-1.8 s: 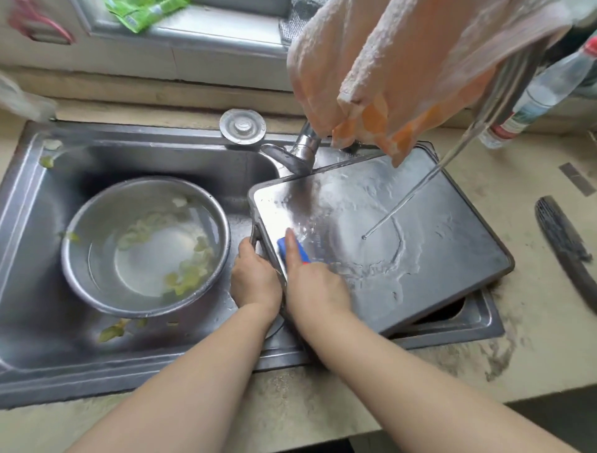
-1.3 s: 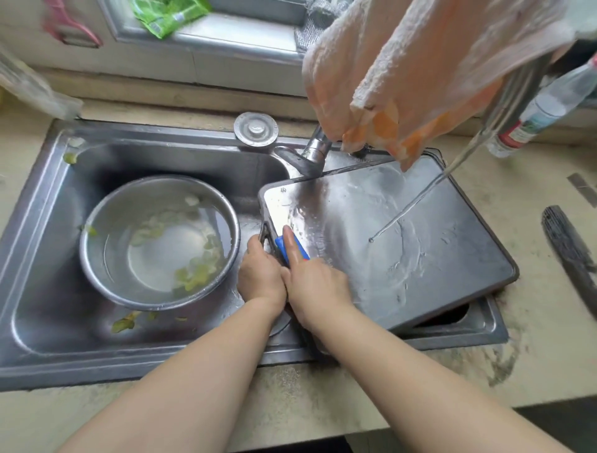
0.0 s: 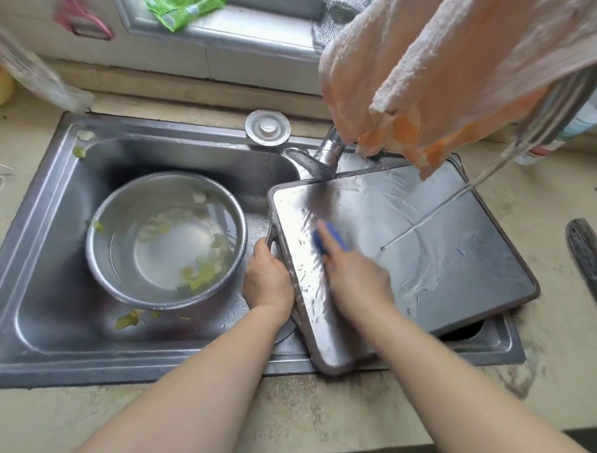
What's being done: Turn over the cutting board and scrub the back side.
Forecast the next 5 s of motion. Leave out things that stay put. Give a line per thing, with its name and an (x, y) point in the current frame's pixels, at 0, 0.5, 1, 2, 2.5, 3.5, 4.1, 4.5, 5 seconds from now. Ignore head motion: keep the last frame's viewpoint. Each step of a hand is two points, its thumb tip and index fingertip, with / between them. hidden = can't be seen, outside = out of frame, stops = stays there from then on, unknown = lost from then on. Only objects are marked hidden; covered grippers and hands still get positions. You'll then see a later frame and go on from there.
blue scrub brush: (326, 241) (341, 239) (376, 232) (397, 225) (411, 240) (369, 242) (407, 201) (320, 224) (363, 210)
left hand: (266, 256)/(268, 243) (269, 254)/(262, 229) (311, 258)/(320, 250) (269, 244)/(266, 243) (263, 225)/(262, 237) (269, 279)/(277, 297) stops
right hand: (329, 253)/(323, 215) (342, 249)/(344, 217) (374, 240)/(382, 210) (398, 235)/(408, 203) (410, 248)/(421, 217) (371, 252)/(368, 218) (409, 209)/(409, 179) (322, 235)/(321, 201) (365, 217)/(367, 190)

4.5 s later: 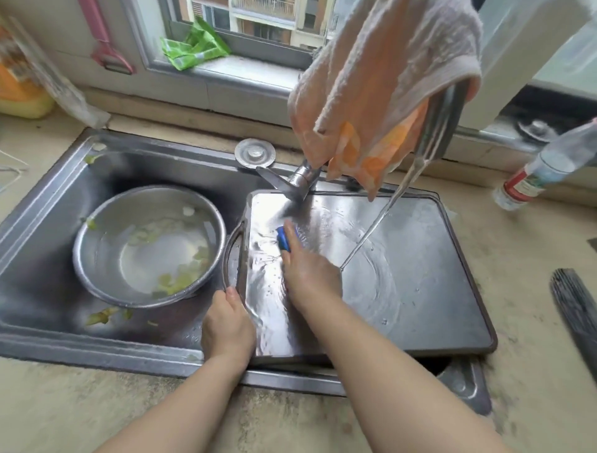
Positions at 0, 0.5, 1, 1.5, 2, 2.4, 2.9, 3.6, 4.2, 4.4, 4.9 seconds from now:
stainless steel cutting board: (356, 269) (352, 268) (349, 271) (348, 274) (347, 274) (348, 275) (353, 269) (349, 271) (345, 271) stops
blue scrub brush: (285, 240) (329, 232) (267, 271) (299, 310) (353, 296) (336, 286) (259, 311) (246, 303) (247, 297) (271, 307) (255, 267)
right hand: (285, 250)/(287, 219) (330, 239)/(335, 213) (259, 284)/(270, 247) (291, 322)/(307, 284) (347, 306)/(362, 273) (334, 297)/(345, 264) (251, 327)/(258, 285) (243, 314)/(251, 273) (239, 312)/(247, 270) (270, 320)/(283, 279) (244, 281)/(257, 244)

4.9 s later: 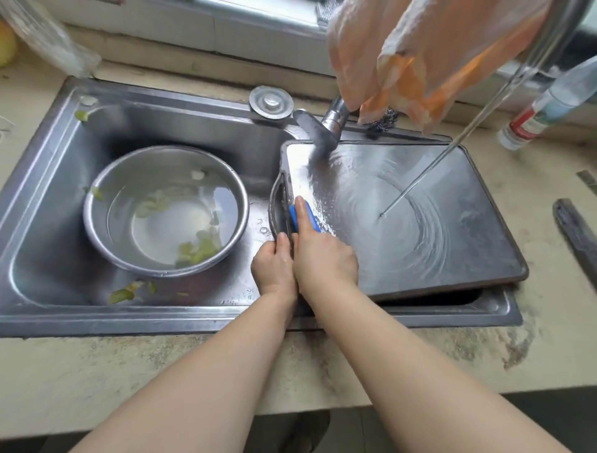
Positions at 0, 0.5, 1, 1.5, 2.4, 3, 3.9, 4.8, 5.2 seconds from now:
stainless steel cutting board: (392, 215) (393, 218) (389, 216) (390, 217) (395, 219) (396, 219) (379, 223) (323, 218) (330, 219)
blue scrub brush: (302, 218) (307, 265) (360, 269) (371, 279) (321, 278) (305, 254) (385, 239) (268, 269) (381, 269)
left hand: (279, 232)/(291, 254) (279, 230)/(286, 255) (274, 227)/(280, 242) (274, 227)/(274, 240) (273, 224)/(285, 239) (274, 227)/(282, 242) (247, 225)/(252, 239) (210, 245)/(176, 229) (268, 264)/(253, 223)
right hand: (293, 232)/(302, 193) (297, 284)/(308, 243) (358, 285)/(380, 246) (361, 292)/(390, 256) (310, 288)/(326, 245) (298, 268)/(307, 223) (382, 249)/(401, 214) (260, 287)/(271, 241) (378, 278)/(398, 244)

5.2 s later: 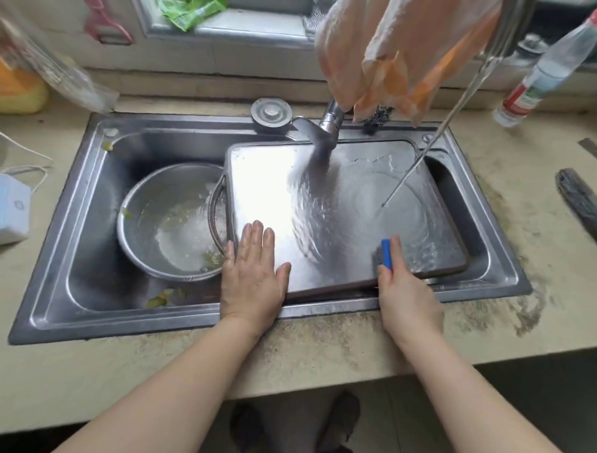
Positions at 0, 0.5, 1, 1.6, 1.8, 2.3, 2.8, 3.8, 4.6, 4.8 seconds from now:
blue scrub brush: (387, 254) (423, 250) (431, 219) (421, 185) (365, 208) (409, 193) (400, 226) (395, 170) (432, 235) (375, 243)
left hand: (284, 260)/(267, 225) (282, 259)/(268, 227) (282, 259)/(266, 230) (352, 242)/(337, 205) (357, 230)/(334, 212) (356, 220)/(338, 187) (354, 220)/(336, 187) (346, 220)/(334, 190) (333, 222)/(328, 192) (332, 223)/(327, 193)
right hand: (385, 262)/(400, 229) (423, 257)/(437, 226) (428, 225)/(443, 197) (420, 194)/(431, 163) (358, 226)/(364, 187) (402, 207)/(416, 171) (391, 238)/(404, 198) (398, 180)/(403, 150) (426, 245)/(447, 211) (366, 260)/(382, 219)

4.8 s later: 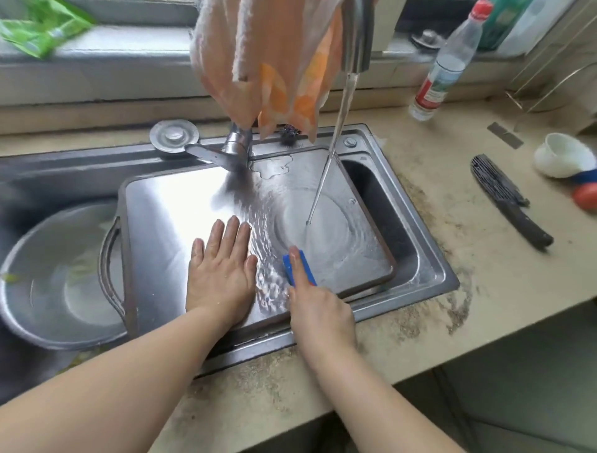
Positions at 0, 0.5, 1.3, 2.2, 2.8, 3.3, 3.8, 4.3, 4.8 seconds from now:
stainless steel cutting board: (247, 239) (245, 240) (245, 243) (245, 243) (243, 240) (240, 242) (246, 241) (245, 239) (268, 242)
blue scrub brush: (298, 268) (336, 245) (349, 223) (318, 235) (272, 264) (380, 263) (393, 244) (356, 279) (368, 196)
left hand: (250, 253)/(242, 220) (249, 253)/(241, 220) (250, 254)/(242, 220) (250, 254)/(243, 222) (249, 254)/(242, 224) (250, 254)/(243, 223) (258, 252)/(249, 219) (258, 251)/(250, 219) (152, 226)/(130, 205)
right hand: (293, 287)/(300, 242) (334, 255)/(347, 218) (347, 240)/(351, 198) (327, 260)/(326, 209) (280, 290)/(274, 238) (378, 278)/(395, 240) (400, 266)/(412, 224) (347, 295)/(364, 250) (364, 204)/(373, 172)

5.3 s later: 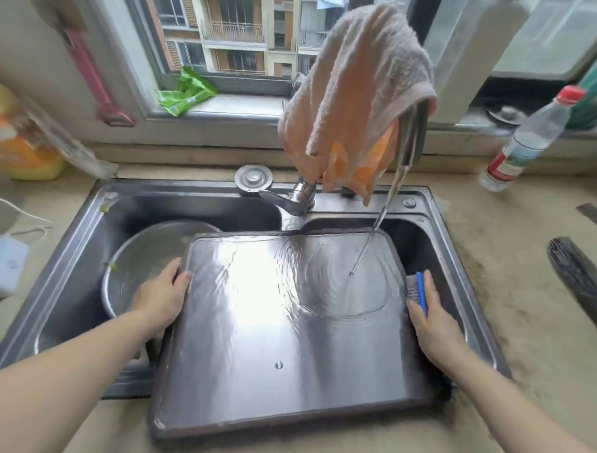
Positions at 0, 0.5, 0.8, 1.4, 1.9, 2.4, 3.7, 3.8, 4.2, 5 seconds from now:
stainless steel cutting board: (297, 320) (274, 331) (259, 325) (257, 317) (254, 316) (257, 315) (314, 330) (311, 329) (308, 328) (303, 322)
blue scrub brush: (419, 291) (376, 276) (355, 276) (339, 229) (350, 232) (354, 244) (313, 249) (308, 253) (321, 247) (348, 246)
left hand: (187, 272)/(179, 259) (284, 287)/(278, 255) (319, 295)/(307, 257) (322, 290)/(306, 256) (324, 290)/(307, 255) (325, 293)/(307, 255) (317, 291)/(296, 250) (319, 292)/(297, 251) (321, 292)/(294, 251) (328, 294)/(296, 252)
right hand: (409, 300)/(424, 267) (377, 289)/(377, 251) (347, 289)/(350, 253) (342, 239)/(343, 213) (351, 247)/(354, 210) (360, 265)/(359, 229) (309, 261)/(313, 232) (310, 262)/(309, 231) (328, 262)/(323, 227) (355, 266)/(352, 230)

